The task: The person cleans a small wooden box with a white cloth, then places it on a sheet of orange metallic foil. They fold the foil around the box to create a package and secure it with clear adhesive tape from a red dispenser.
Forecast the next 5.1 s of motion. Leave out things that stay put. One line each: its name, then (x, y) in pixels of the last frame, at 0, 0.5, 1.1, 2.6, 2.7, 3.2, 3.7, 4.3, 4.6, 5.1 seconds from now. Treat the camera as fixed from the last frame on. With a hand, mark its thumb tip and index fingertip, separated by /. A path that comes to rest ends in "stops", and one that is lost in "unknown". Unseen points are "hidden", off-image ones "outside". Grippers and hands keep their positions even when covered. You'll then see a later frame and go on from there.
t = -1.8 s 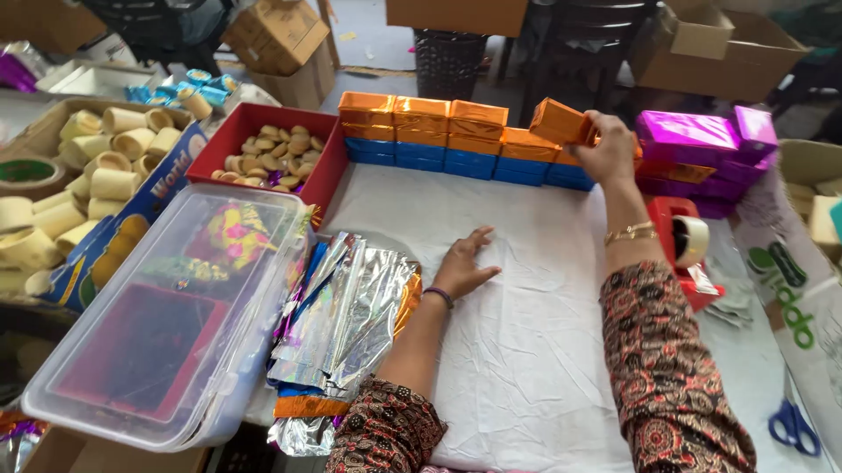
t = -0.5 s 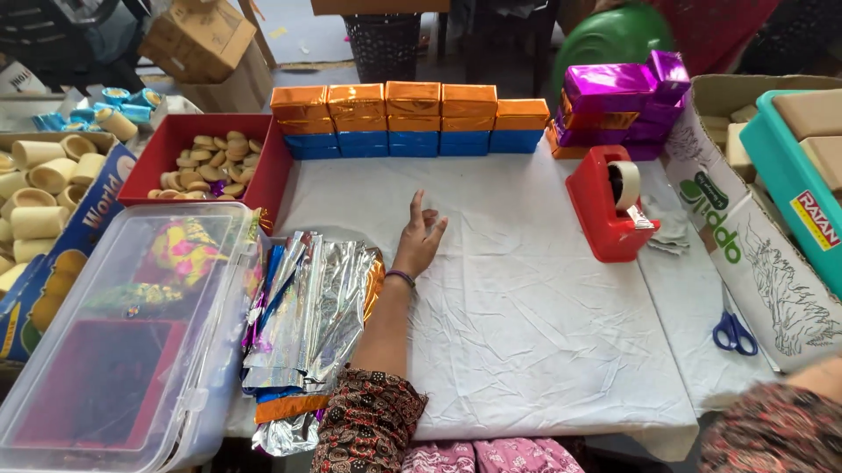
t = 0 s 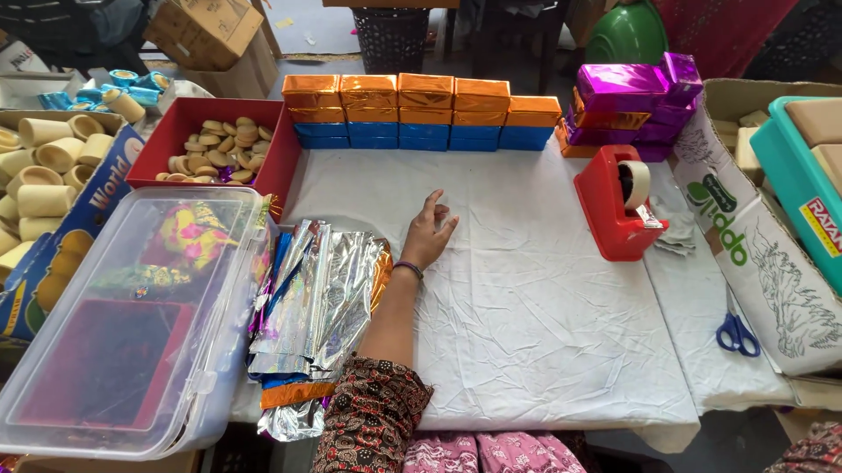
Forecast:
small wooden box with swivel lid: hidden hidden (498, 232) (454, 226) (473, 225) (455, 228) (455, 229) (464, 229) (474, 226) (429, 196)
small white cloth: (675, 229) (675, 229) (675, 229) (462, 219) (496, 207) (462, 224) (465, 223) (475, 218) (502, 204) (436, 208)
left hand: (456, 219)/(440, 190) (466, 228)/(456, 200) (479, 247)/(475, 214) (466, 233)/(459, 217) (470, 239)/(461, 217) (466, 235)/(460, 218) (464, 233)/(456, 223) (468, 238)/(460, 222) (468, 243)/(459, 224) (415, 190)/(414, 171)

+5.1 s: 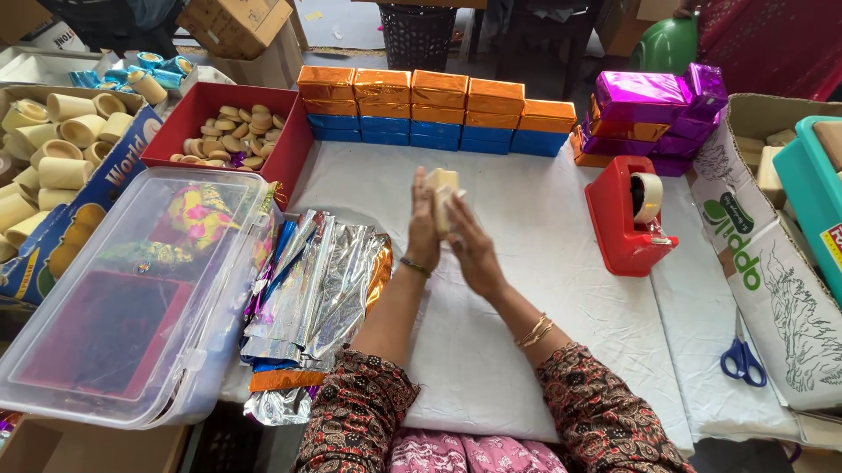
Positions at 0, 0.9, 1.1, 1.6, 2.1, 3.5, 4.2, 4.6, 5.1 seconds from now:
small wooden box with swivel lid: (442, 196) (435, 195) (472, 221) (483, 230) (476, 234) (472, 238) (445, 219) (445, 217) (469, 231)
small white cloth: (446, 208) (442, 219) (480, 192) (498, 190) (485, 196) (476, 209) (461, 226) (460, 228) (485, 205)
left hand: (428, 189)/(429, 170) (424, 192)/(439, 189) (458, 200)/(471, 200) (476, 205)/(490, 209) (477, 212)/(471, 205) (449, 205)/(461, 204) (435, 199)/(449, 197) (434, 197)/(452, 199) (458, 206)/(473, 208)
right hand: (459, 227)/(466, 192) (458, 233)/(446, 205) (481, 228)/(471, 197) (495, 212)/(494, 185) (496, 207)/(490, 192) (480, 220)/(469, 203) (457, 243)/(452, 236) (459, 243)/(455, 239) (479, 229)/(474, 224)

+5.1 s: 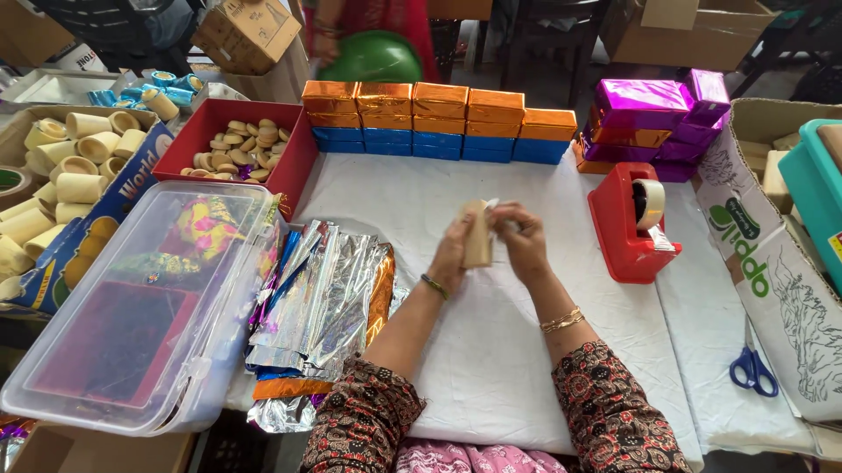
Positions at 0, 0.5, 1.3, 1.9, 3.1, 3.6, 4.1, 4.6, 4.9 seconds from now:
small wooden box with swivel lid: (476, 234) (478, 237) (465, 231) (482, 233) (464, 219) (480, 228) (473, 234) (456, 215) (468, 227)
small white cloth: (492, 208) (497, 213) (479, 226) (498, 206) (472, 224) (498, 200) (482, 216) (463, 236) (485, 232)
left hand: (465, 209)/(480, 210) (469, 214)/(482, 216) (443, 204)/(470, 203) (467, 209)/(480, 196) (451, 206)/(462, 204) (468, 210)/(483, 213) (453, 206)/(477, 201) (445, 200)/(449, 180) (458, 207)/(465, 190)
right hand: (486, 231)/(482, 227) (492, 228)/(489, 223) (474, 239)/(470, 230) (496, 217)/(495, 211) (469, 237)/(463, 228) (486, 220)/(481, 215) (477, 229)/(472, 220) (460, 241)/(456, 229) (475, 234)/(473, 223)

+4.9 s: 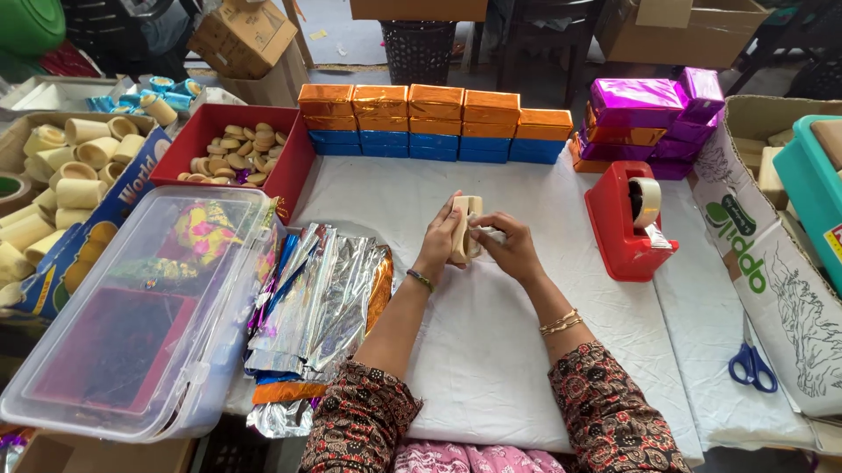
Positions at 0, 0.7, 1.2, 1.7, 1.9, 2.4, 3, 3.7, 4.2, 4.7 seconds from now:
small wooden box with swivel lid: (464, 229) (480, 224) (485, 214) (478, 218) (439, 214) (445, 217) (445, 217) (468, 237) (478, 245) (467, 246)
small white cloth: (482, 234) (501, 230) (487, 244) (485, 248) (466, 219) (469, 239) (475, 218) (483, 206) (484, 206) (474, 209)
left hand: (454, 209)/(461, 192) (479, 221)/(475, 194) (479, 222)/(476, 193) (475, 218)/(466, 195) (433, 204)/(433, 194) (445, 205)/(443, 193) (439, 203)/(425, 188) (461, 209)/(469, 214) (454, 213)/(474, 216) (446, 212)/(466, 222)
right hand: (472, 235)/(469, 224) (492, 228)/(485, 213) (483, 222)/(483, 219) (476, 224)/(472, 216) (474, 226)/(470, 218) (459, 247)/(456, 239) (472, 222)/(467, 218) (480, 222)/(476, 212) stops

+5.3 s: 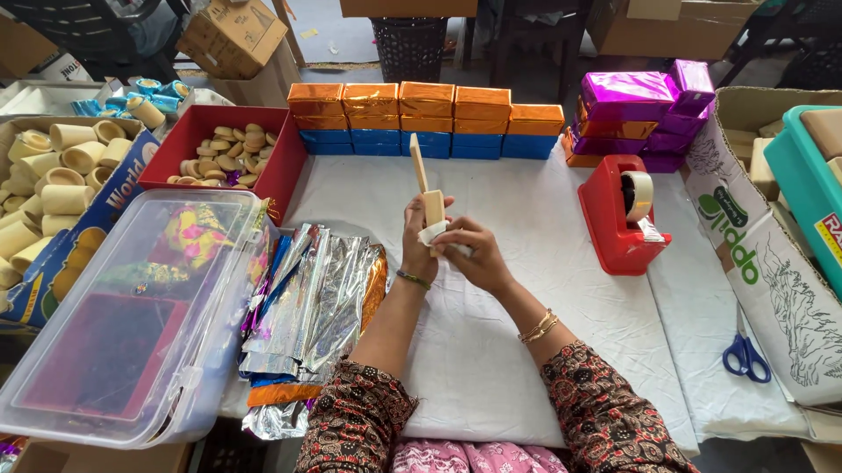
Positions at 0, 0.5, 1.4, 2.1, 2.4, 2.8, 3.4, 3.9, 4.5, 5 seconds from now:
small wooden box with swivel lid: (433, 213) (463, 254) (462, 240) stops
small white cloth: (434, 235) (522, 187) (548, 191) (544, 186) (546, 186) (547, 185) (463, 188) (472, 196) (475, 236) (474, 194)
left hand: (418, 198)/(432, 196) (481, 244)/(482, 217) (269, 121)/(237, 100) (225, 178)/(193, 171) (230, 166)/(210, 165) (229, 152)/(218, 149) (451, 182)/(464, 181) (467, 193)/(469, 185) (471, 191)/(463, 191) (448, 202)/(451, 211)
right hand: (446, 245)/(440, 237) (521, 195)/(521, 188) (552, 188)/(553, 183) (545, 182)/(544, 177) (546, 183)/(545, 177) (548, 183)/(549, 177) (478, 197)/(475, 184) (469, 207)/(468, 201) (465, 211)/(456, 207) (478, 201)/(479, 191)

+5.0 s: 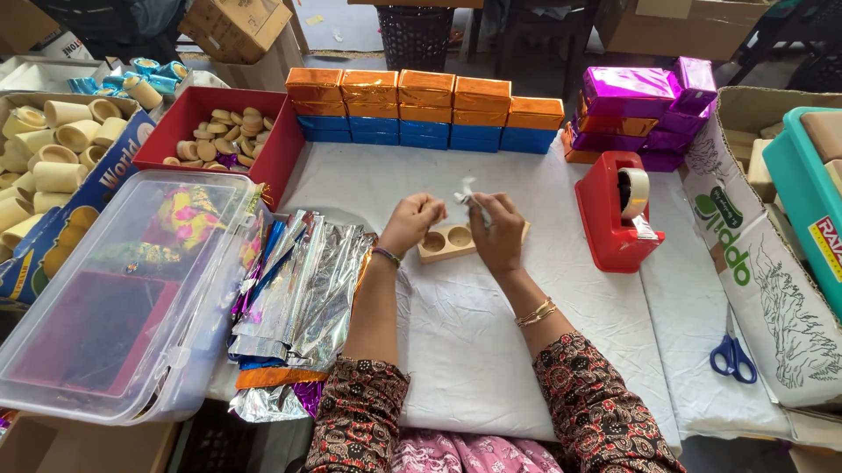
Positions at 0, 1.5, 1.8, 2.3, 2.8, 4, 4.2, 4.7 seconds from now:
small wooden box with swivel lid: (447, 242) (447, 242) (447, 242) (447, 242) (447, 242) (447, 242) (476, 240) (464, 239)
small white cloth: (468, 197) (452, 208) (460, 207) (440, 213) (450, 205) (494, 189) (532, 188) (547, 228)
left hand: (443, 203)/(446, 212) (442, 188)/(461, 184) (450, 192)/(472, 191) (435, 190)/(454, 177) (440, 194)/(457, 181) (463, 210)/(470, 194) (475, 222)/(480, 200) (470, 250)/(462, 217)
right hand: (472, 204)/(473, 194) (457, 218)/(457, 206) (462, 212)/(463, 206) (450, 222)/(450, 214) (449, 221)/(449, 214) (484, 197)/(481, 200) (526, 178)/(529, 184) (545, 233)/(539, 224)

